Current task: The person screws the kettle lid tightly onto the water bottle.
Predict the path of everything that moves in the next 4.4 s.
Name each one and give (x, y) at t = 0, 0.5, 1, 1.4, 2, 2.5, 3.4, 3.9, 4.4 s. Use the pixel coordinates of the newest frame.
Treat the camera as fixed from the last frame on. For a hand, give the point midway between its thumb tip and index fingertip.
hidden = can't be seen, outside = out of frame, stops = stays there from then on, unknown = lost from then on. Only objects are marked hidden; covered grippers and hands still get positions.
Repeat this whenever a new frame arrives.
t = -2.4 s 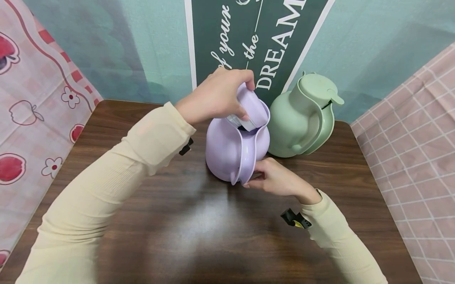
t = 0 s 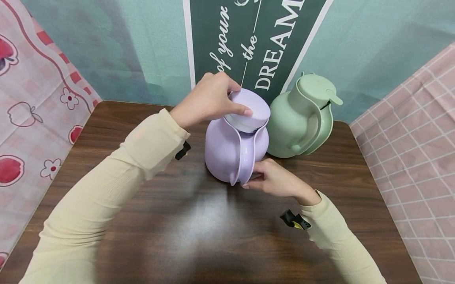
left hand: (248, 108) (245, 111) (247, 108) (248, 110) (240, 116) (246, 113) (238, 116) stops

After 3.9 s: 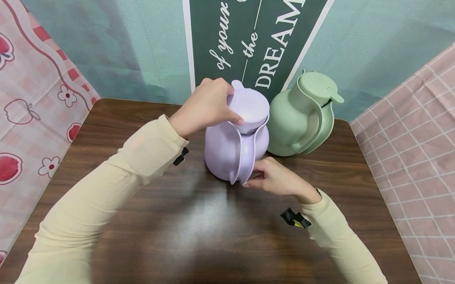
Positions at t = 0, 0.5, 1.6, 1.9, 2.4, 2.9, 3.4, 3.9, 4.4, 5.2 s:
left hand: (239, 116) (239, 114) (245, 104) (247, 102) (249, 103) (247, 99) (237, 113) (235, 109) (237, 101) (234, 107)
right hand: (246, 184) (247, 184) (250, 174) (249, 175) (249, 175) (249, 175) (238, 178) (238, 176) (238, 177) (233, 178)

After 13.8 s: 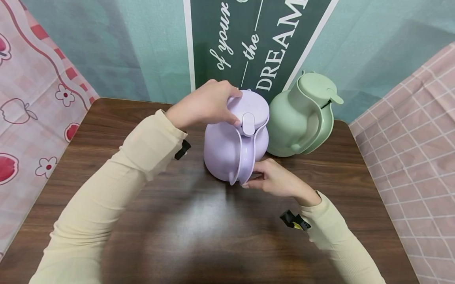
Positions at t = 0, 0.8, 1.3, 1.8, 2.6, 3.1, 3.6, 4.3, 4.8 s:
left hand: (245, 109) (243, 111) (231, 107) (240, 105) (220, 107) (221, 104) (223, 101) (228, 116) (234, 117)

